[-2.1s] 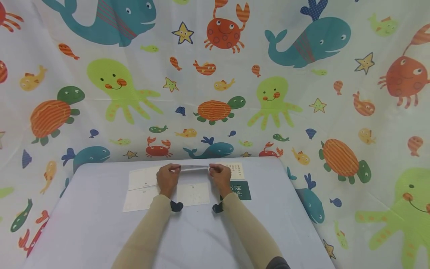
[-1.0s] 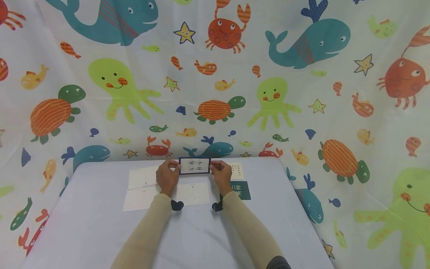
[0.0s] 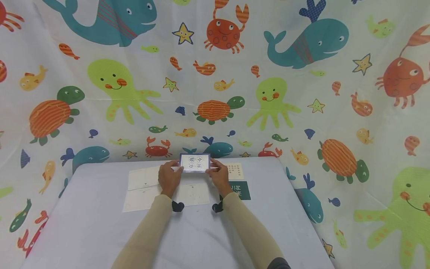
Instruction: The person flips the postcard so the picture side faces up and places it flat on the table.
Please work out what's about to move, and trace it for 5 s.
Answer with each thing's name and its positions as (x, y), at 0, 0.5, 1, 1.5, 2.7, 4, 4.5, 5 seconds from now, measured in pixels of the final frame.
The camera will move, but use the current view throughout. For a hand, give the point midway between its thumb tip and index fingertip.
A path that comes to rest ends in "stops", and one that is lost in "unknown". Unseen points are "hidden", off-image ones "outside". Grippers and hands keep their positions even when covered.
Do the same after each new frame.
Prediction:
left hand: (175, 164) (177, 166) (176, 167) (175, 168) (172, 176) (173, 177) (173, 180) (172, 186)
right hand: (204, 165) (205, 166) (205, 166) (204, 168) (202, 174) (203, 175) (203, 178) (204, 186)

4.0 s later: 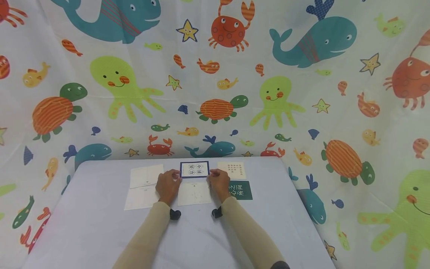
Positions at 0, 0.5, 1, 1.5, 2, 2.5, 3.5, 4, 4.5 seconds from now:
left hand: (175, 176) (175, 178) (174, 185) (171, 192) (172, 194) (173, 193) (172, 192) (171, 189) (171, 186)
right hand: (205, 174) (205, 177) (206, 185) (206, 193) (204, 195) (204, 194) (207, 190) (207, 187) (208, 184)

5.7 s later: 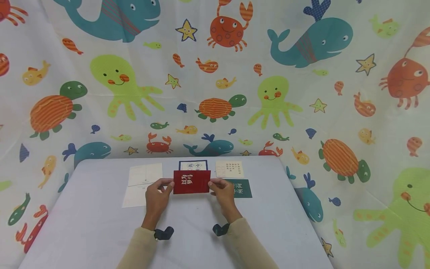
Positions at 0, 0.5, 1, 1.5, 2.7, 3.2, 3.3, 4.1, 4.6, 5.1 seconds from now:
red postcard with four large characters: (192, 182) (192, 182) (192, 177) (193, 179) (195, 201) stops
left hand: (168, 182) (168, 183) (171, 179) (172, 184) (172, 212) (172, 213) (172, 213) (170, 212) (167, 209) (162, 209)
right hand: (205, 182) (206, 182) (203, 179) (204, 183) (207, 207) (206, 208) (206, 208) (204, 207) (199, 204) (192, 202)

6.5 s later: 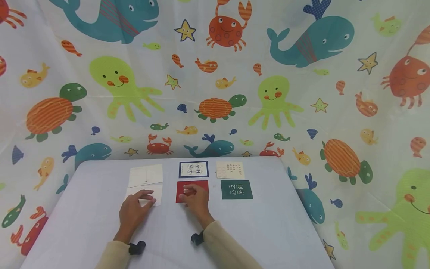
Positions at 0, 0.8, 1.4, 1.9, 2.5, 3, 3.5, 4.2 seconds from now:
left hand: (148, 197) (140, 198) (134, 199) (123, 199) (119, 200) stops
right hand: (177, 192) (169, 194) (165, 195) (161, 197) (156, 198) stops

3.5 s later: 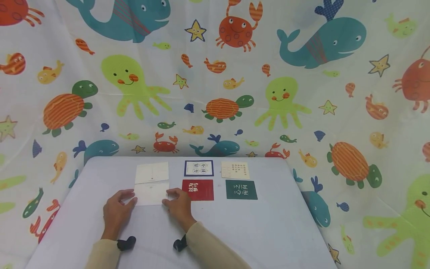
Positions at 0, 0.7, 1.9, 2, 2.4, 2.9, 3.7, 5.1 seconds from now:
right hand: (160, 197) (160, 196) (163, 194) (164, 193) (164, 192) (165, 189) stops

